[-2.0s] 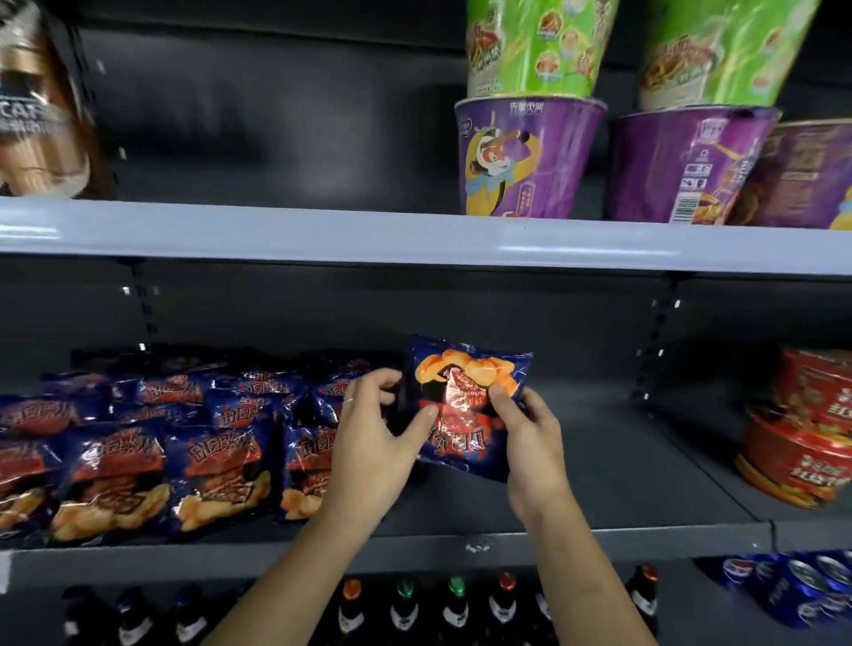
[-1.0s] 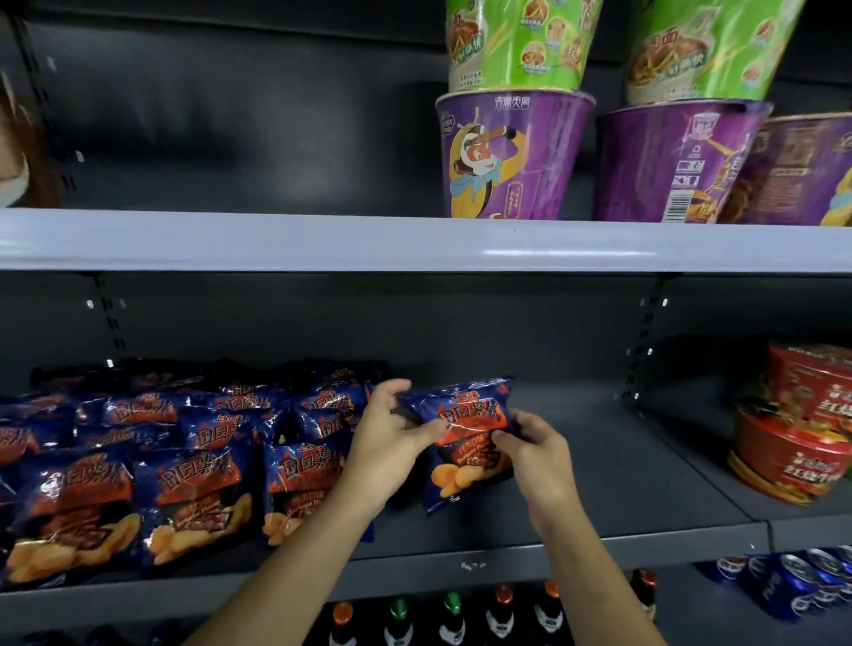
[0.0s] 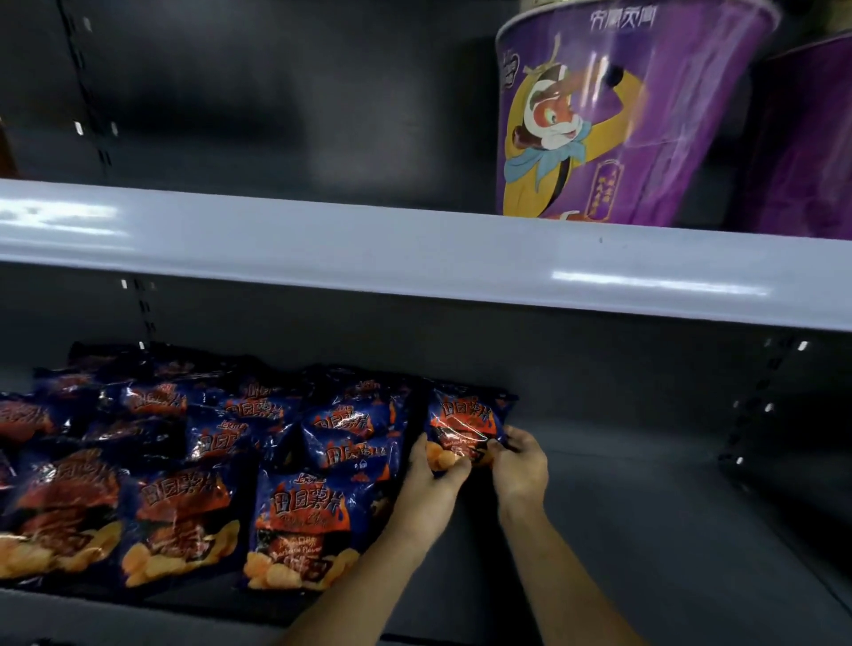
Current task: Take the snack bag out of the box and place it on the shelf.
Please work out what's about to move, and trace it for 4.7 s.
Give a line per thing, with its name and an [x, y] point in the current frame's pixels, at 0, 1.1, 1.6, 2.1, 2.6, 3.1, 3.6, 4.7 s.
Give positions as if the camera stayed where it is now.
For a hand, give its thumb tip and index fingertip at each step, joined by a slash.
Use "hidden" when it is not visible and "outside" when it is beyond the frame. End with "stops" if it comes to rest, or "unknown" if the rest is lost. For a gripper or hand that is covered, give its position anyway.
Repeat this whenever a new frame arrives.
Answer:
blue potato chip bag: [465, 426] [448, 421] [441, 413] stops
left hand: [467, 458]/[427, 428] [443, 461]/[433, 438] [555, 527]/[562, 535] outside outside outside outside outside
right hand: [494, 440]/[503, 424] [505, 423]/[506, 415] [629, 497]/[627, 492] outside outside outside outside outside

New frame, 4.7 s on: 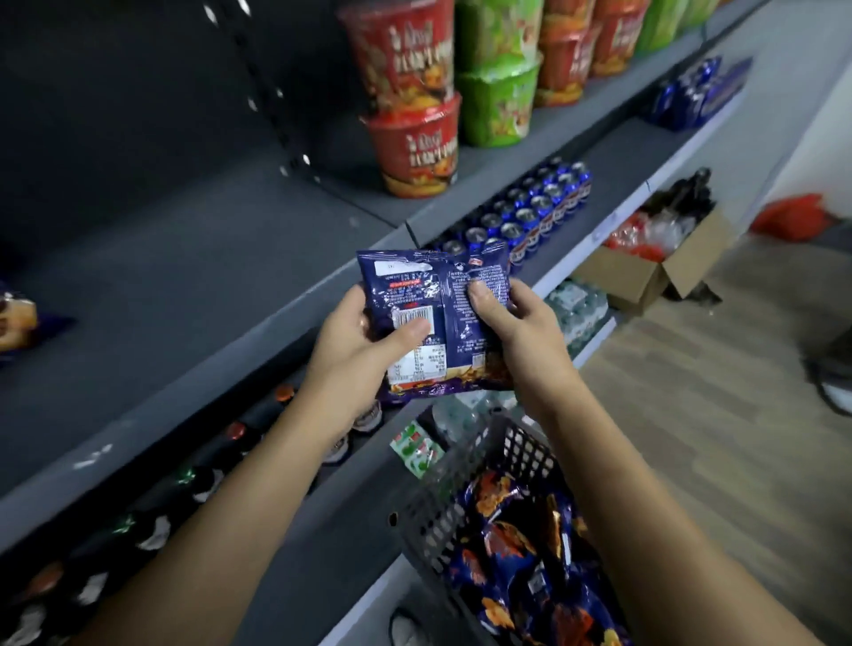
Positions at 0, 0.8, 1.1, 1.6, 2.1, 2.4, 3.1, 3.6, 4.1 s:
blue potato chip bag: [437, 321] outside outside outside outside outside outside outside outside
left hand: [423, 332]/[411, 295] outside outside outside outside outside outside outside outside
right hand: [472, 290]/[465, 289] outside outside outside outside outside outside [17, 356]/outside [4, 354]/outside

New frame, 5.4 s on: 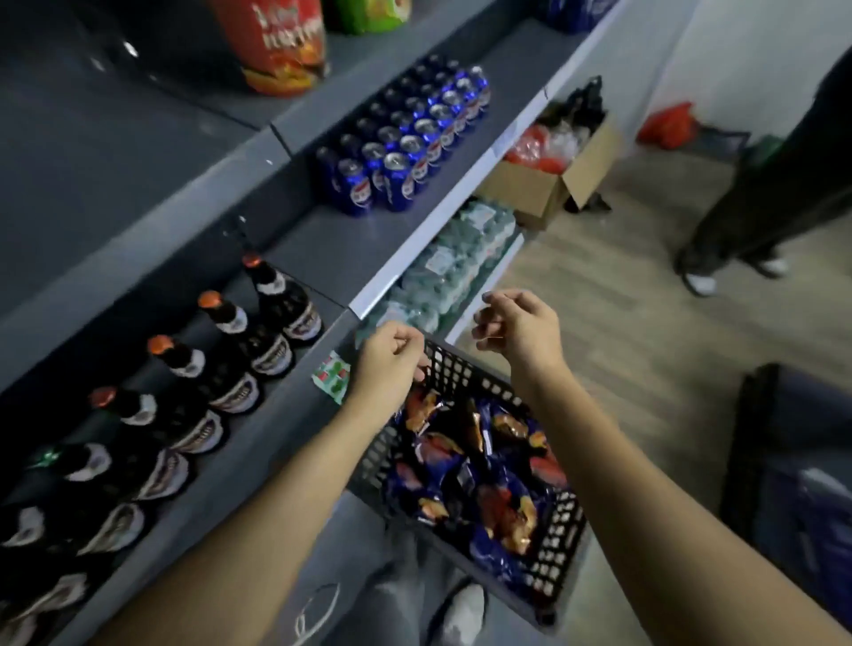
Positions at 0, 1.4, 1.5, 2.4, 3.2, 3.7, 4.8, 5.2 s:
blue potato chip bag: [475, 426] [476, 408] [475, 405] [401, 305] outside outside outside outside
left hand: [416, 339]/[422, 346] [457, 408]/[447, 417] [457, 400]/[442, 406] [386, 319]/[387, 317] outside unknown
right hand: [490, 303]/[486, 307] [476, 410]/[488, 409] [478, 405]/[491, 404] [426, 306]/[415, 298] outside outside outside outside

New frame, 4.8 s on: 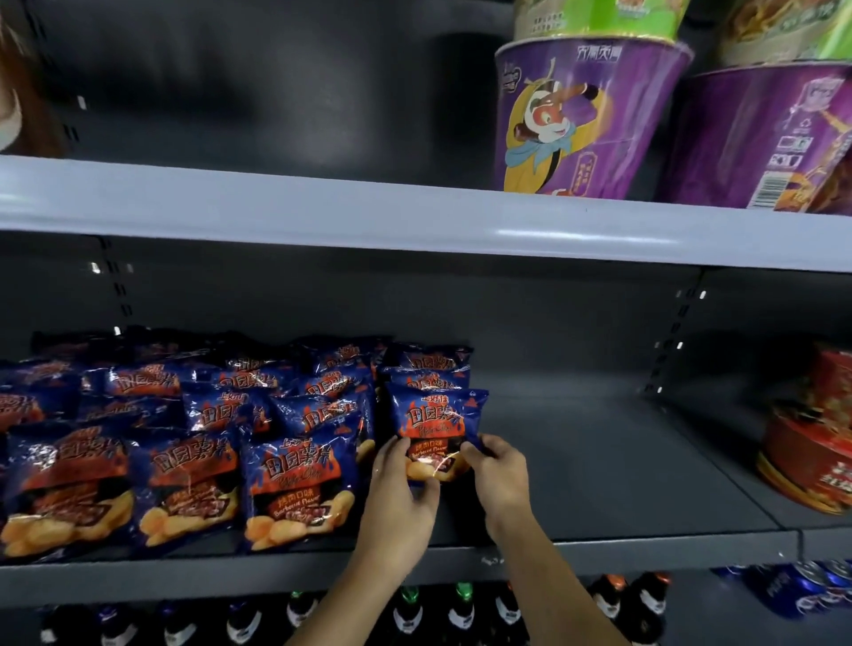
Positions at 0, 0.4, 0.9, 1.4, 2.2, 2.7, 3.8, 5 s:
blue potato chip bag: outside outside outside outside outside outside outside [461, 438]
left hand: [434, 471]/[405, 428] [431, 464]/[415, 434] [626, 577]/[644, 595] outside outside outside outside/[801, 640] [441, 424]/[421, 377]
right hand: [463, 445]/[461, 440] [506, 440]/[509, 431] [734, 551]/[730, 542] outside outside outside outside [507, 401]/[496, 382]

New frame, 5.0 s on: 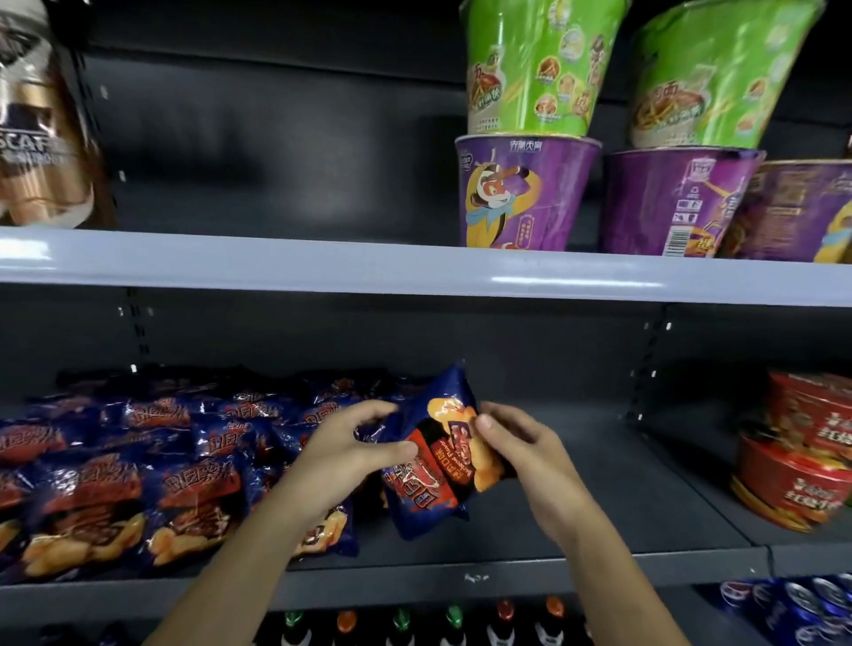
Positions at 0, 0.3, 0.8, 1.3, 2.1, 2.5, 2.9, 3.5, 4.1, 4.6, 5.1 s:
blue potato chip bag: [437, 453] [457, 438] [439, 448] [433, 485] [412, 491] [422, 493] [428, 507] stops
left hand: [420, 442]/[404, 401] [429, 415]/[391, 376] [431, 453]/[427, 431] [404, 494]/[388, 462] [396, 512]/[392, 477] [417, 509]/[421, 495] [543, 523]/[549, 522] outside outside outside outside
right hand: [477, 421]/[471, 407] [477, 443]/[472, 434] [483, 445]/[489, 429] [456, 491]/[462, 476] [438, 494]/[448, 475] [471, 491]/[478, 472] [638, 497]/[630, 502] outside outside outside outside

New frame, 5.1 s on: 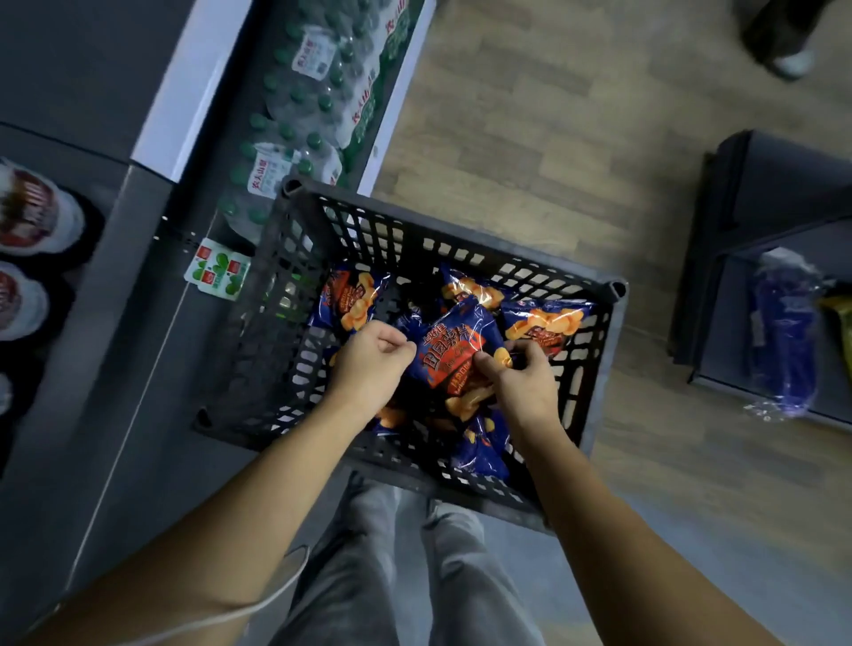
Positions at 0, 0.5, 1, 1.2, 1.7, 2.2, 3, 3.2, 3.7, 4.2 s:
blue potato chip bag: [459, 352] [367, 207] hidden hidden hidden hidden hidden hidden hidden hidden
left hand: [411, 341]/[408, 340] [350, 241]/[250, 178] unknown
right hand: [479, 352]/[497, 348] [430, 211]/[449, 223] unknown

